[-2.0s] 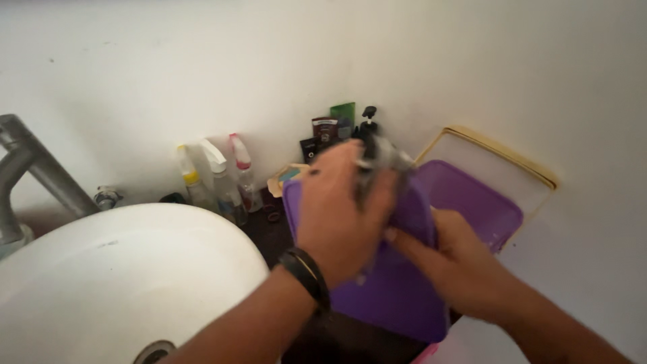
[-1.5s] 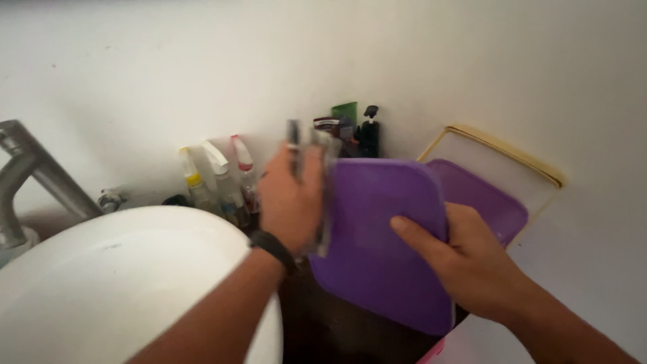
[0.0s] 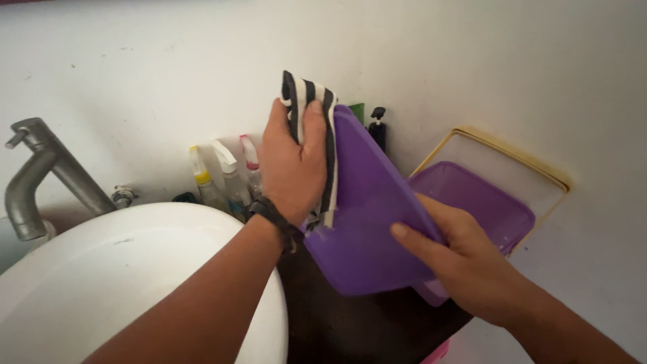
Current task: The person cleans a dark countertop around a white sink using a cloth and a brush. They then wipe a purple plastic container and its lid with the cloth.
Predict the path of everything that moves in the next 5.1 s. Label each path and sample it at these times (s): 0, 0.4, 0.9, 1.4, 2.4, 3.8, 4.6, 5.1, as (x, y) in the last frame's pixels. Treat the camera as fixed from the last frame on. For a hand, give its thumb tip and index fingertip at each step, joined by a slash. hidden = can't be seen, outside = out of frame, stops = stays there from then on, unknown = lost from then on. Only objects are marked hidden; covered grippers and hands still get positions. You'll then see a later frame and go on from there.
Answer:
purple plastic lid: (366, 210) (372, 223) (384, 213) (382, 232) (375, 233) (358, 224) (370, 200) (363, 206)
black and white striped cloth: (313, 131) (350, 140) (380, 141) (387, 151) (368, 156) (330, 156) (338, 177) (295, 188)
left hand: (313, 113)/(311, 116) (361, 121)/(353, 107) (377, 140)/(379, 107) (374, 162)/(381, 129) (366, 149)/(370, 119) (347, 149)/(342, 114) (343, 155)/(344, 113) (274, 121)/(284, 123)
right hand: (391, 232)/(370, 209) (380, 197)/(360, 170) (385, 187)/(363, 158) (378, 209)/(358, 186) (376, 208)/(357, 184) (375, 204)/(356, 195) (391, 201)/(374, 191) (409, 204)/(384, 182)

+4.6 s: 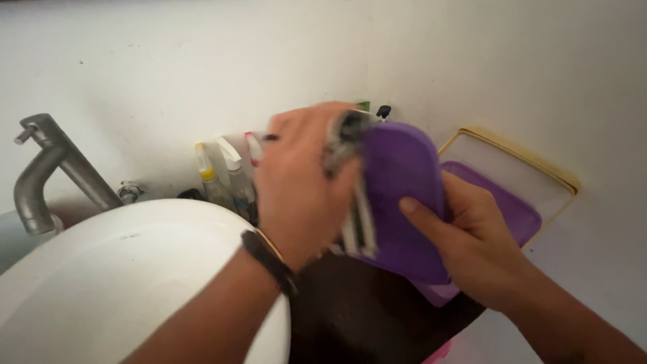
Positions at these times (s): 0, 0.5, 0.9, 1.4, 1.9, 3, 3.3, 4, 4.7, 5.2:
purple plastic lid: (382, 200) (375, 206) (390, 212) (374, 194) (386, 212) (385, 218) (369, 216) (399, 206) (404, 173) (406, 190)
black and white striped cloth: (352, 177) (307, 187) (366, 190) (301, 189) (374, 195) (339, 190) (423, 225) (439, 178) (448, 203) (421, 187)
left hand: (357, 155)/(359, 112) (287, 120)/(296, 122) (365, 143)/(365, 122) (290, 134)/(293, 135) (380, 174)/(366, 140) (359, 149)/(348, 113) (415, 177)/(411, 108) (419, 185)/(431, 154) (418, 224)/(431, 198) (402, 188)/(411, 157)
right hand: (405, 202)/(386, 192) (423, 205)/(397, 182) (396, 224)/(379, 220) (414, 225)/(399, 218) (412, 199)/(392, 194) (420, 206)/(401, 207) (457, 160)/(403, 166) (494, 141)/(424, 160) (499, 123)/(425, 143) (489, 124)/(420, 139)

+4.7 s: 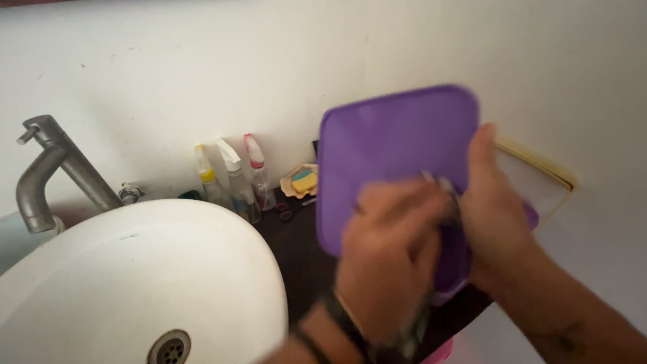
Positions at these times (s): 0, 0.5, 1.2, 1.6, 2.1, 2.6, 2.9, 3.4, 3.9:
purple plastic lid: (398, 177) (399, 194) (408, 190) (405, 222) (422, 161) (424, 154) (430, 154) (403, 205) (405, 209)
black and white striped cloth: (441, 207) (413, 191) (390, 202) (428, 176) (475, 241) (417, 239) (393, 235) (390, 258) (428, 159)
left hand: (410, 228)/(423, 203) (394, 192)/(403, 162) (379, 191)/(380, 163) (430, 168)/(439, 137) (451, 248)/(469, 224) (405, 247)/(419, 224) (390, 244)/(400, 222) (413, 138)/(422, 112) (421, 167)/(430, 136)
right hand: (492, 128)/(420, 147) (482, 129)/(414, 143) (490, 136)/(420, 156) (492, 149)/(419, 171) (517, 98)/(442, 127) (527, 83)/(458, 102) (527, 80)/(457, 98) (476, 130)/(418, 152) (479, 140)/(427, 156)

